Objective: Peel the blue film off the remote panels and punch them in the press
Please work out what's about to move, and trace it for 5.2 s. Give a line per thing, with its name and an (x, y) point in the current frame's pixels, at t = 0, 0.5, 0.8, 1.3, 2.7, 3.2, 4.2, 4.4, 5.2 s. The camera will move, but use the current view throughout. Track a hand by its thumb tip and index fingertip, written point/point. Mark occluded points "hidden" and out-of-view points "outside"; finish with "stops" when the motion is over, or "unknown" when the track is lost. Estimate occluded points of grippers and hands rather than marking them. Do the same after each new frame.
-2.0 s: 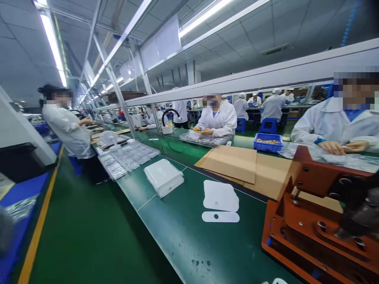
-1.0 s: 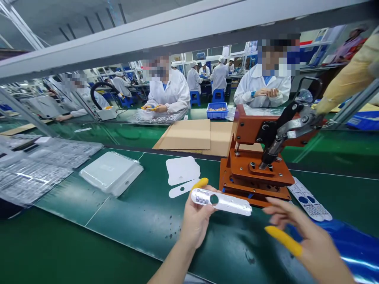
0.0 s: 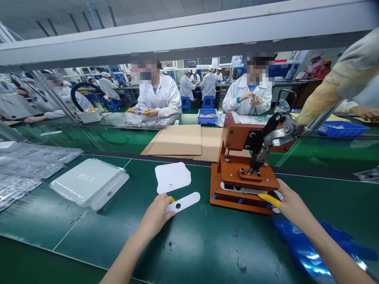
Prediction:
press lever with taped handle: (326, 95) (326, 95) (326, 95) (326, 95) (329, 128) (313, 66) (316, 89) stops
white oblong cover with hole: (183, 204) (213, 217) (250, 218) (245, 189) (246, 192) (250, 188) (174, 133) stops
white remote panel with display: (293, 201) (293, 201) (293, 201) (293, 201) (293, 201) (293, 201) (293, 201) (288, 201) (310, 235)
left hand: (179, 210)/(174, 210) (202, 205)/(200, 216) (233, 199)/(230, 216) (221, 189)/(221, 175) (224, 197)/(231, 193) (240, 190)/(239, 184) (190, 168)/(193, 162) (192, 191)/(198, 188) (253, 244)/(257, 227)
right hand: (260, 194)/(259, 186) (271, 223)/(268, 203) (271, 231)/(266, 212) (261, 194)/(259, 183) (314, 117)/(309, 117) (310, 25)/outside unknown

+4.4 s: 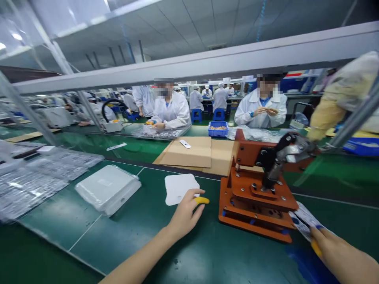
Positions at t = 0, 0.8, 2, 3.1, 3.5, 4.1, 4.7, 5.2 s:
white remote panel with display: (307, 225) (326, 265) (248, 279) (239, 256) (271, 221) (255, 208) stops
white oblong cover with hole: hidden hidden hidden hidden hidden (172, 187) (202, 219) (260, 236)
blue protective film: hidden (306, 280) outside hidden hidden hidden hidden hidden
left hand: (200, 204)/(207, 201) (266, 270)/(270, 252) (238, 234)/(260, 283) (234, 266)/(229, 230) (176, 204)/(180, 196) (176, 199)/(181, 195) (201, 215)/(201, 220) (241, 212)/(238, 232)
right hand: (314, 235)/(305, 231) (340, 282)/(324, 263) (269, 257)/(264, 256) unknown

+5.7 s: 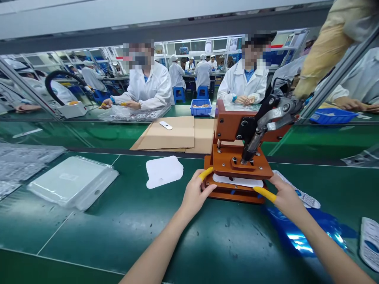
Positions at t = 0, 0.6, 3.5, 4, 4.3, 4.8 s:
white oblong cover with hole: (238, 181) (238, 182) (179, 136) stops
white remote panel with display: (298, 192) (298, 192) (262, 231) (220, 234) (220, 243) (202, 249)
blue protective film: hidden hidden (261, 228) (228, 230) (228, 238) (207, 251)
left hand: (216, 184)/(213, 172) (214, 185)/(217, 179) (271, 241)/(269, 245) (231, 241)/(230, 238) (231, 252)/(227, 254) (204, 209)/(219, 235)
right hand: (257, 186)/(254, 173) (260, 192)/(255, 182) unknown

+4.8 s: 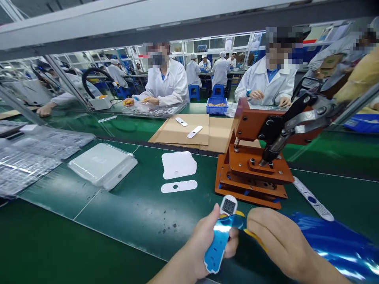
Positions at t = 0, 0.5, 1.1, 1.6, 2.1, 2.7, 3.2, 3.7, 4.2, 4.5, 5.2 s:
white remote panel with display: (220, 234) (195, 182) (235, 227) (255, 182) (252, 181) (254, 177) (254, 177) hidden hidden hidden hidden
white oblong cover with hole: (179, 186) (179, 186) (179, 186) (185, 188) (185, 192) (245, 208) (264, 189) (253, 181) stops
blue protective film: (220, 241) (287, 227) hidden hidden hidden hidden hidden hidden hidden hidden hidden
left hand: (218, 202)/(233, 229) (184, 172)/(188, 168) (237, 236)/(230, 210) (175, 193)/(177, 190) (182, 194)/(180, 196) (236, 190)/(231, 201) (216, 174)/(219, 170) (223, 177)/(228, 170) (226, 180)/(229, 176) (226, 181)/(229, 175) (232, 181)/(234, 177)
right hand: (255, 231)/(245, 226) (349, 255)/(340, 243) (259, 246)/(256, 227) (277, 190)/(275, 182) (268, 185)/(268, 175) (268, 222)/(264, 204) (289, 205)/(284, 192) (272, 186)/(271, 175) (281, 195)/(278, 186) (276, 194)/(273, 186) (280, 193)/(268, 185)

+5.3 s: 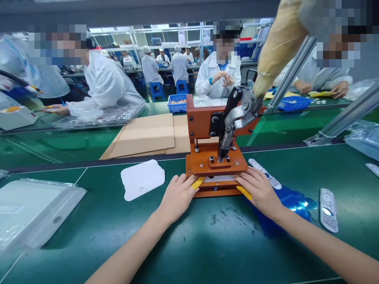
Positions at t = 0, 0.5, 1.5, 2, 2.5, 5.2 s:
press lever with taped handle: (278, 49) (278, 49) (294, 41) (246, 40) (286, 53) hidden
white oblong cover with hole: (219, 179) (216, 178) (214, 180) (223, 178) (217, 211) (138, 153)
left hand: (197, 187)/(202, 180) (192, 190)/(205, 182) (192, 197)/(201, 190) (217, 177)/(218, 167) (214, 225)/(203, 218) (180, 238)/(184, 227)

